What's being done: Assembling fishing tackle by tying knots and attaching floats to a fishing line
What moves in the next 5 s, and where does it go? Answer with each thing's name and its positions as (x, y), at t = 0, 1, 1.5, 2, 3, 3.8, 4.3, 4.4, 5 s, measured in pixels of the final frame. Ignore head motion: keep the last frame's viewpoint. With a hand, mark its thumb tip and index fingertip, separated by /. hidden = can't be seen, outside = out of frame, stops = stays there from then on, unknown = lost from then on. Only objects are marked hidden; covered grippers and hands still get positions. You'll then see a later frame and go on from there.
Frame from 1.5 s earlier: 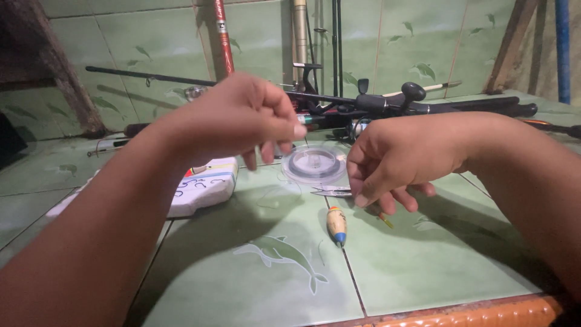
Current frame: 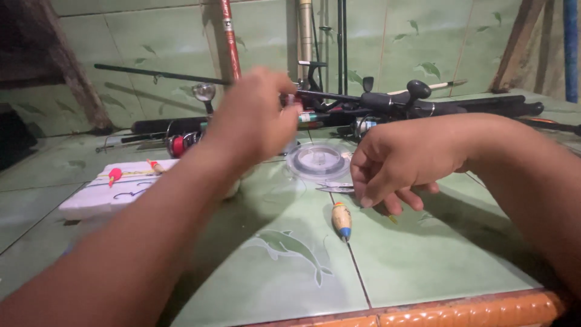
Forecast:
small grey translucent container: (289, 136) (271, 157) (266, 130) stops
left hand: (289, 108)/(288, 98) (275, 132)/(274, 111) (312, 148)/(310, 147) (334, 151)/(324, 153) (350, 123)/(317, 129) (337, 120)/(318, 128) (339, 122)/(318, 127) (339, 122)/(319, 127) (346, 122)/(328, 133)

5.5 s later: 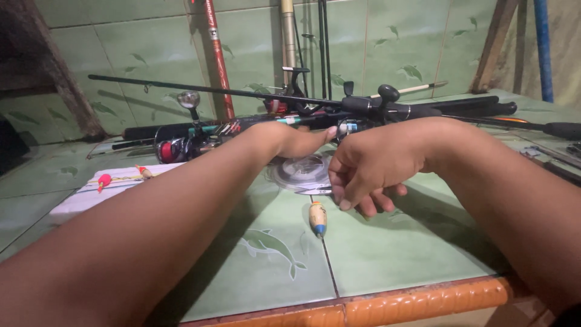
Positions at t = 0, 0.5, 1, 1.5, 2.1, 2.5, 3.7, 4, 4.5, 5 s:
slim yellow, orange and black float: hidden hidden hidden hidden (304, 128) (303, 142) (293, 143) (277, 154) (269, 179) (274, 213)
left hand: (333, 132)/(308, 134) (343, 127)/(319, 137) (296, 137)/(294, 131) (310, 140)/(302, 133) (279, 126)/(280, 125) (279, 131)/(270, 133) (292, 159)/(289, 150) (285, 159)/(280, 163) (282, 185)/(281, 184) (279, 195)/(282, 195)
right hand: (352, 207)/(356, 208) (353, 207)/(356, 208) (355, 205)/(357, 207) (354, 204)/(356, 206) (343, 193)/(348, 195) (312, 133)/(316, 124) (313, 141)/(318, 158) (325, 142)/(322, 153) (352, 158)/(352, 173) (348, 174)/(351, 181)

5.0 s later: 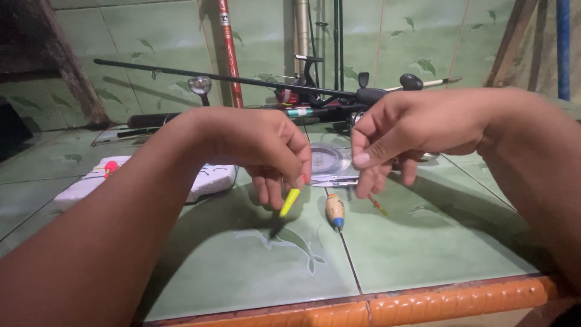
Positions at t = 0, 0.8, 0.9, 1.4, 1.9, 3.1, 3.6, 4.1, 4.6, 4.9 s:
slim yellow, orange and black float: (288, 205) (296, 213) (294, 214) (301, 207) stops
black and white plaid cloth: hidden hidden hidden hidden hidden (395, 120) (401, 93) (405, 21) (322, 103) (329, 101)
left hand: (294, 186)/(297, 186) (306, 194)/(278, 197) (306, 196)/(278, 197) (305, 187)/(273, 197) (299, 173)/(270, 180) (384, 117)/(391, 105) (391, 89)/(394, 86) (392, 11)/(387, 11) (306, 88)/(313, 88) (310, 70)/(318, 82)
right hand: (368, 166)/(370, 174) (363, 205)/(370, 197) (363, 206)/(370, 199) (370, 196)/(384, 192) (396, 193)/(420, 197) (407, 125)/(413, 117) (422, 90)/(413, 87) outside (337, 94)/(350, 107) (346, 96)/(357, 119)

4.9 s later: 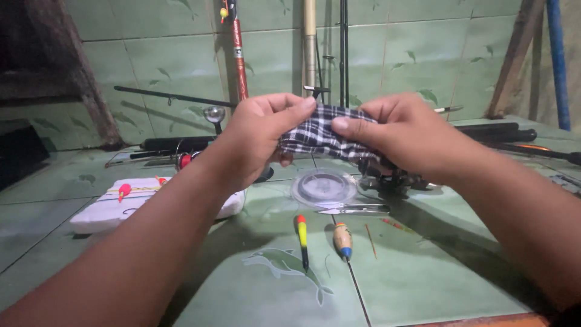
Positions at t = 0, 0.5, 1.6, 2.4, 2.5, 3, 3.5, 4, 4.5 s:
oval wooden float with blue and orange tips: (342, 240) (342, 240) (314, 180) (297, 171) (299, 179) (310, 186) (309, 193) (330, 203) (337, 227)
black and white plaid cloth: (327, 134) (347, 137) (357, 176) (343, 243) (347, 248) (363, 258) (379, 264) stops
left hand: (309, 106)/(316, 116) (324, 176)/(308, 186) (302, 181)/(316, 181) (292, 161)/(299, 174) (296, 168)/(296, 181) (307, 181)/(308, 193) (308, 190)/(304, 197) (333, 185)/(323, 201) (309, 225)/(315, 216)
right hand: (342, 128)/(353, 149) (358, 135)/(348, 137) (354, 181)/(348, 183) (328, 200)/(330, 206) (333, 211)/(338, 216) (360, 224)/(383, 230) (375, 234)/(396, 230) (348, 207)/(349, 205) (349, 240)/(346, 237)

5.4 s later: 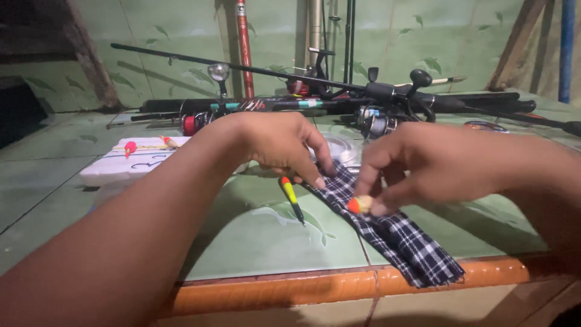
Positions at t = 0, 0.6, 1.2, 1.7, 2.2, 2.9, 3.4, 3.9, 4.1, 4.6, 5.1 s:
oval wooden float with blue and orange tips: (361, 204) (364, 206) (355, 197) (361, 200) (353, 197) (335, 181) (327, 182) (336, 188) (343, 196) (336, 181) (334, 178)
black and white plaid cloth: (386, 227) (388, 228) (383, 223) (381, 222) (381, 224) (377, 224) (370, 228) (372, 229) (374, 231) (373, 228) (375, 226)
right hand: (379, 211)/(367, 210) (382, 212)/(368, 209) (372, 204)/(358, 201) (375, 207)/(365, 198) (371, 202)/(356, 190) (352, 188)/(342, 183) (345, 193)/(334, 189) (355, 200)/(346, 195) (361, 200)/(349, 196) (354, 195)/(346, 188) (351, 190)/(344, 183)

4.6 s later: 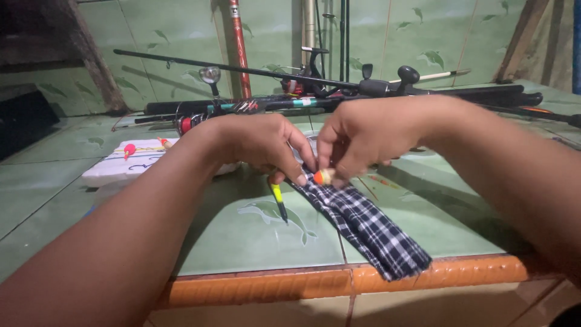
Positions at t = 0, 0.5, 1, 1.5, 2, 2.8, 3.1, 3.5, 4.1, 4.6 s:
oval wooden float with blue and orange tips: (325, 176) (323, 173) (323, 175) (329, 181) (346, 199) (331, 178) (327, 178) (325, 180) (352, 203) (345, 202)
black and white plaid cloth: (362, 223) (364, 221) (365, 223) (368, 224) (371, 227) (371, 226) (372, 227) stops
right hand: (342, 190)/(335, 184) (339, 185)/(333, 178) (341, 187)/(331, 181) (349, 195)/(339, 188) (364, 202)/(350, 197) (344, 186)/(336, 178) (343, 187)/(330, 182) (340, 192)/(333, 185) (368, 208)/(349, 204) (356, 205)/(341, 202)

